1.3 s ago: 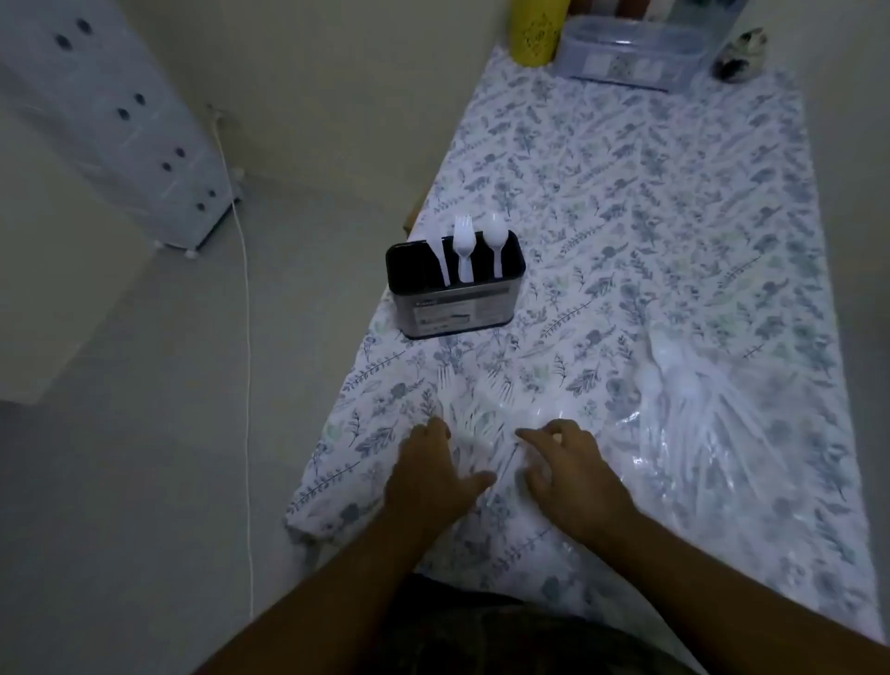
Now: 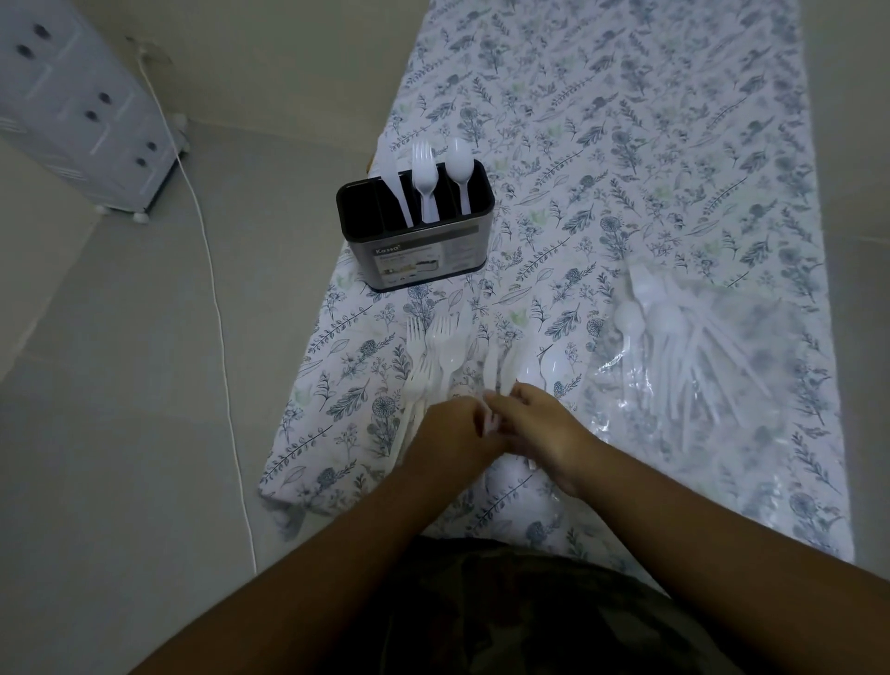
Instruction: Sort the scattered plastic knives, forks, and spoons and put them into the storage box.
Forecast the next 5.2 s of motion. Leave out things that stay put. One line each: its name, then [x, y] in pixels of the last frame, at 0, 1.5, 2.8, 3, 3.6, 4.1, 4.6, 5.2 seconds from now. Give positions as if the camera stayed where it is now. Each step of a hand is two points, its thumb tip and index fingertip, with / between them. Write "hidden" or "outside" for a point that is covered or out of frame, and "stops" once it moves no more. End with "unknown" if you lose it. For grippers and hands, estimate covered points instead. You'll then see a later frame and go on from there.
bunch of white plastic knives: [491, 387] [531, 412] [545, 412] [546, 410] [583, 409] [532, 394] [503, 386] [462, 333]
bunch of white plastic forks: [431, 369] [431, 369] [431, 369] [431, 369] [450, 370] [436, 376] [425, 349] [425, 349]
left hand: [511, 432]/[492, 442] [487, 377]/[467, 357] [463, 367]/[459, 377] [536, 409]/[527, 421] [494, 435]/[475, 381] [461, 415]/[438, 390] [501, 384]/[489, 366] [459, 345]/[453, 324]
right hand: [480, 392]/[491, 409] [509, 401]/[502, 401] [528, 401]/[530, 405] [528, 390]/[526, 402] [555, 400]/[553, 397] [504, 386]/[502, 382] [506, 377]/[483, 385] [469, 336]/[453, 322]

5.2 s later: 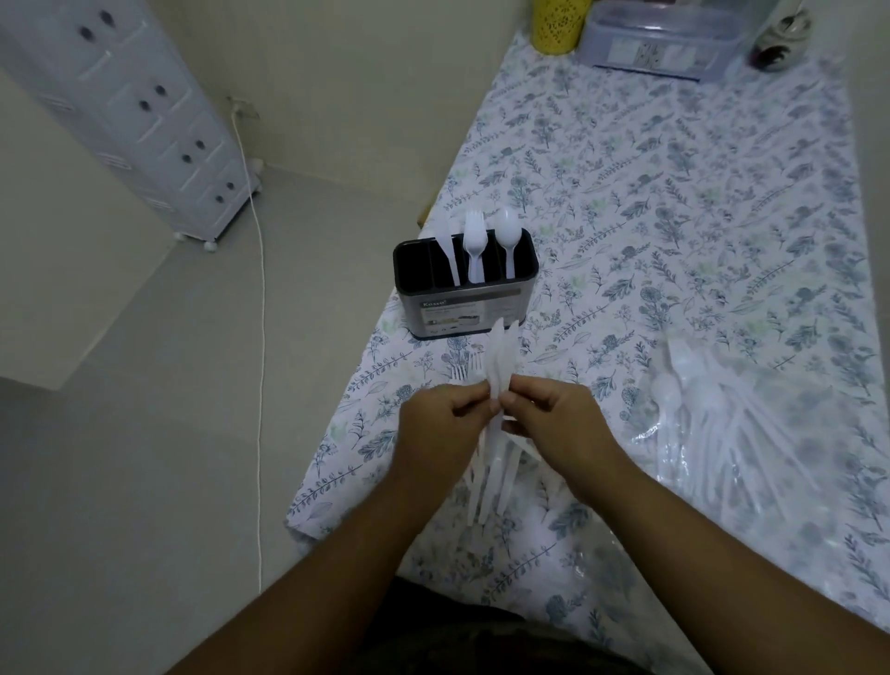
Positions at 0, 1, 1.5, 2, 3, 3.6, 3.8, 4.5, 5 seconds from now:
bunch of white plastic knives: [498, 390] [441, 260] stops
bunch of white plastic forks: [467, 379] [467, 379] [467, 379] [467, 379] [498, 423] [508, 405] [511, 399] [543, 428] [548, 457]
left hand: [495, 402]/[490, 381] [431, 300]/[428, 303] [477, 449]/[464, 456] [440, 397]/[442, 401] [471, 400]/[472, 408] [521, 427]/[520, 440] [529, 431]/[508, 423] [498, 391]/[516, 388] [530, 421]/[516, 396]
right hand: [505, 394]/[491, 379] [490, 293]/[489, 303] [521, 444]/[525, 434] [523, 437]/[524, 429] [524, 426]/[520, 422] [542, 425]/[541, 443] [575, 442]/[556, 446] [582, 440]/[565, 439] [538, 452]/[517, 464]

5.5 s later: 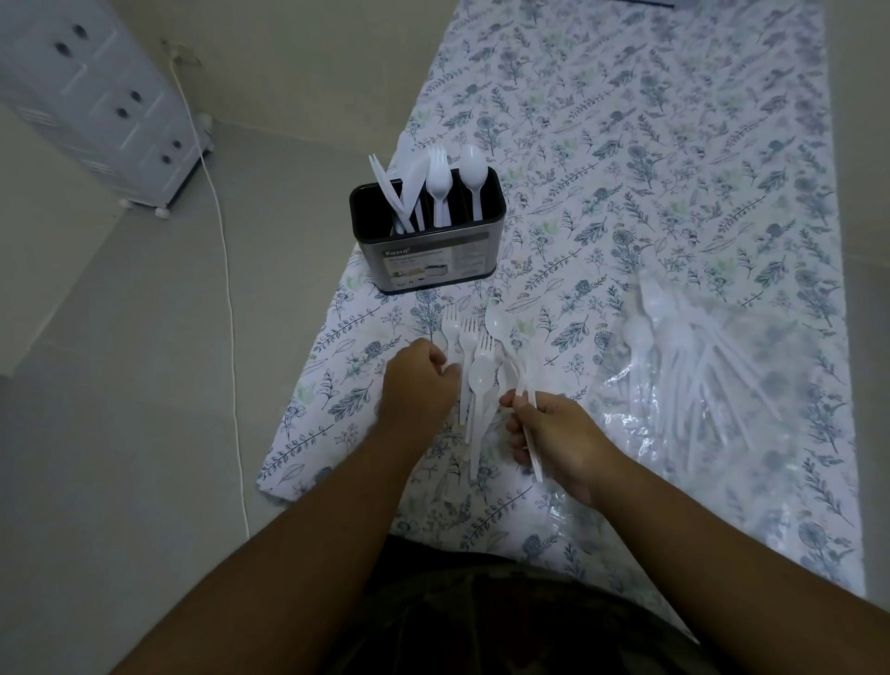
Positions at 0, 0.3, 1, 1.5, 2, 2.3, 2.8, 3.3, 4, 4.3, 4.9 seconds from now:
left hand: [457, 365]/[443, 362] [430, 369]/[428, 368] [497, 400]/[506, 375] [461, 393]/[452, 384] [492, 416]/[507, 386] [480, 395]/[492, 389] [459, 391]/[459, 391] [512, 406]/[515, 386] [501, 396]/[502, 392] [503, 399]/[506, 381] [516, 408]/[499, 381]
right hand: [516, 398]/[498, 408] [523, 395]/[503, 402] [504, 392]/[504, 416] [515, 409]/[502, 411] [512, 395]/[500, 404] [510, 411]/[499, 411] [517, 412]/[508, 413] [510, 399]/[502, 409] [511, 391]/[517, 409] [506, 388]/[500, 413] [513, 399]/[495, 410]

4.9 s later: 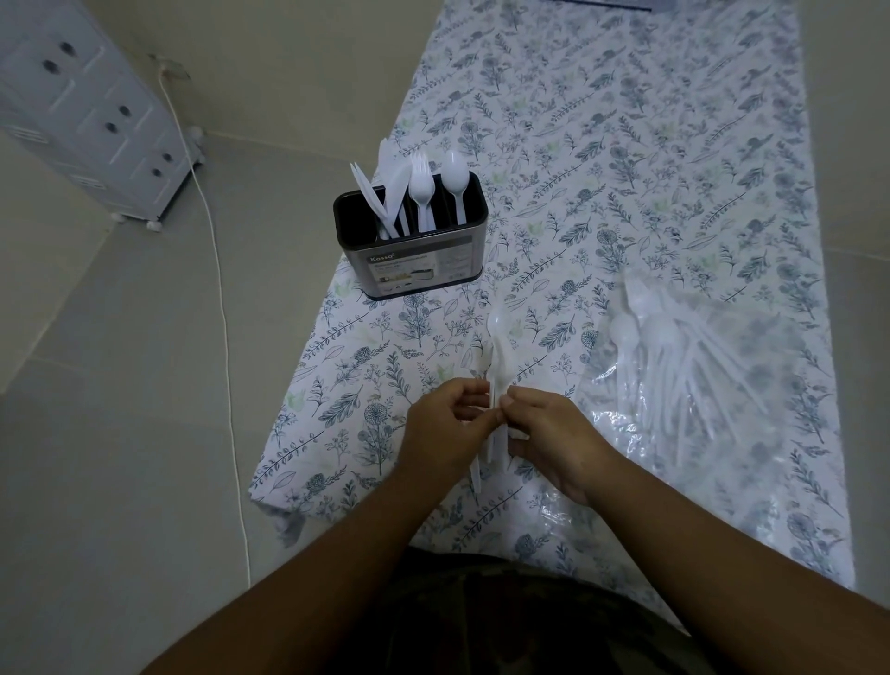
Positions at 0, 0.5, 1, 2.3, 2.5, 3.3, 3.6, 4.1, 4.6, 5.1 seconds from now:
bunch of white plastic forks: [499, 391] [497, 379] [459, 247] [429, 199] stops
bunch of white plastic spoons: [475, 373] [475, 373] [475, 373] [475, 373] [463, 382] [579, 395] [562, 406] [564, 418] [536, 405] [503, 389]
left hand: [504, 409]/[486, 383] [491, 406]/[484, 374] [447, 253]/[449, 225] [464, 381]/[445, 386] [451, 379]/[448, 384] [512, 389]/[512, 395] [515, 419]/[516, 430] [501, 405]/[491, 377] [529, 402]/[533, 388] [502, 381]/[501, 369]
right hand: [501, 400]/[484, 412] [502, 400]/[490, 412] [463, 253]/[451, 237] [489, 387]/[497, 395] [495, 400]/[500, 399] [547, 379]/[540, 393] [545, 385]/[529, 397] [547, 400]/[537, 408] [534, 398]/[514, 381] [503, 386]/[501, 364]

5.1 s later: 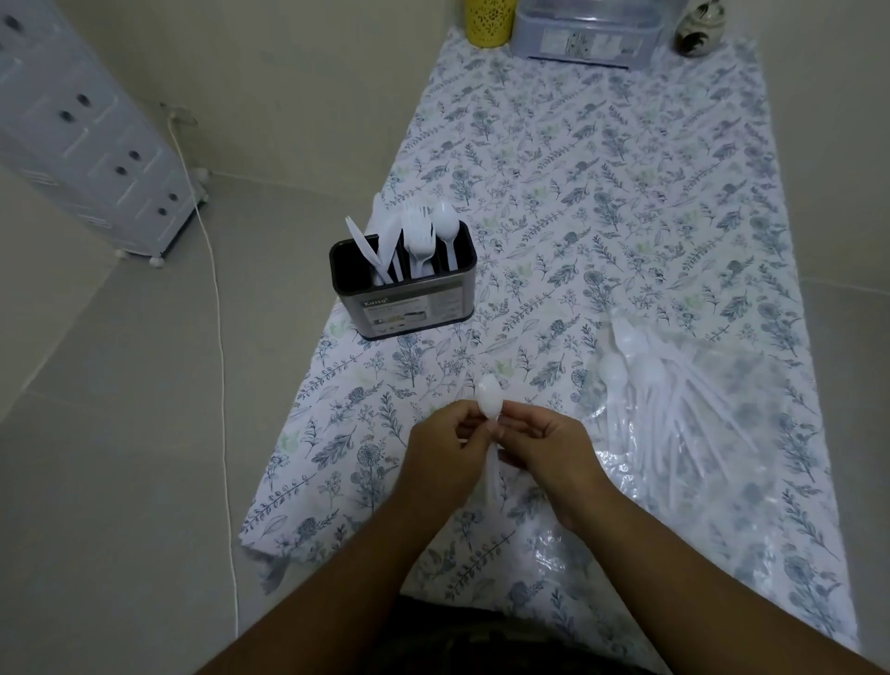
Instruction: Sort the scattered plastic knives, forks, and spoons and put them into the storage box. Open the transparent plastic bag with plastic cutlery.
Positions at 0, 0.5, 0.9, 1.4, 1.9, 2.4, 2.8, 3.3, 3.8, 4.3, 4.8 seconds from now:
bunch of white plastic spoons: [491, 434] [446, 181] [454, 235] stops
transparent plastic bag of cutlery: [670, 434] [670, 434] [670, 434] [682, 452] [662, 430] [653, 425] [651, 432] [652, 428] [659, 430] [655, 428] [642, 428]
left hand: [492, 423]/[491, 411] [444, 170]/[438, 150] [438, 219]/[434, 228] [602, 493]/[602, 455] [533, 435]/[563, 405] [524, 497]/[533, 454] [512, 531]/[530, 491] [521, 540]/[523, 510] [532, 545]/[543, 494] [513, 539]/[532, 482] [500, 547]/[538, 489]
right hand: [493, 429]/[492, 406] [452, 181]/[456, 165] [476, 227]/[474, 235] [624, 462]/[612, 465] [598, 571]/[607, 526] [554, 519]/[552, 504] [551, 490]/[553, 501] [550, 485]/[566, 506] [583, 473]/[585, 492] [591, 469]/[607, 484] [638, 452]/[660, 471]

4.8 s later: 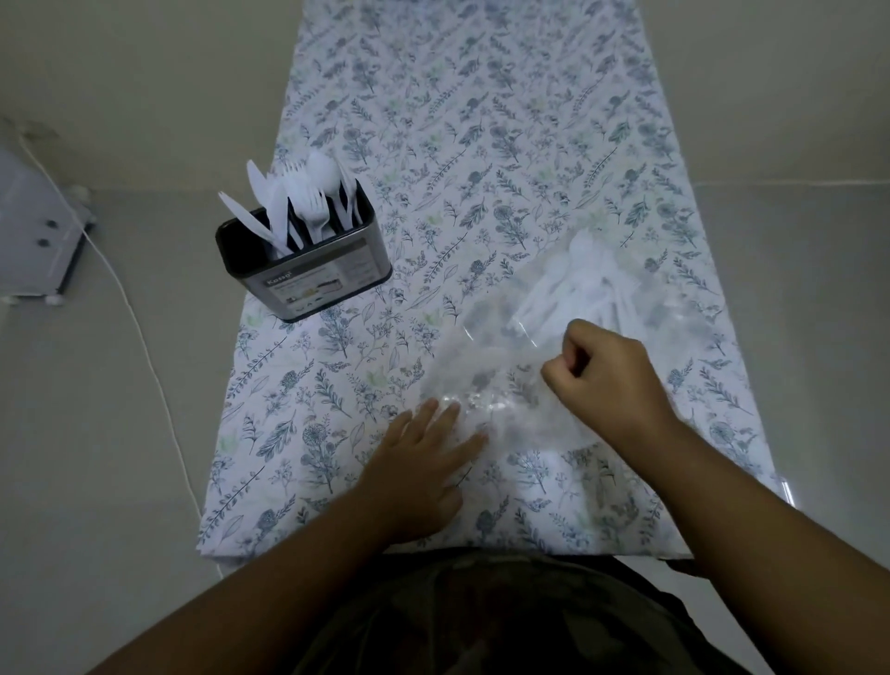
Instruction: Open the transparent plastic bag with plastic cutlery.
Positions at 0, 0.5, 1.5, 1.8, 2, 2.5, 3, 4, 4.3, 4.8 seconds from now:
transparent plastic bag of cutlery: [563, 341] [556, 340] [468, 372] [471, 373] [473, 372] [474, 370] [469, 368] [495, 390] [487, 392] [500, 388]
left hand: [458, 485]/[483, 423] [451, 418]/[458, 419] [363, 361]/[333, 329] [448, 393]/[432, 346] [442, 388]/[435, 366] [431, 365]/[432, 362] [433, 372]/[424, 346] [447, 394]/[452, 375] [410, 397]/[420, 378] [434, 410]/[437, 390]
right hand: [559, 363]/[580, 374] [548, 367]/[574, 378] [541, 371]/[537, 339] [545, 355]/[538, 326] [547, 349]/[539, 339] [541, 369]/[540, 351] [529, 350]/[527, 345] [524, 376]/[517, 361] [519, 366]/[512, 356] [527, 357]/[513, 353]

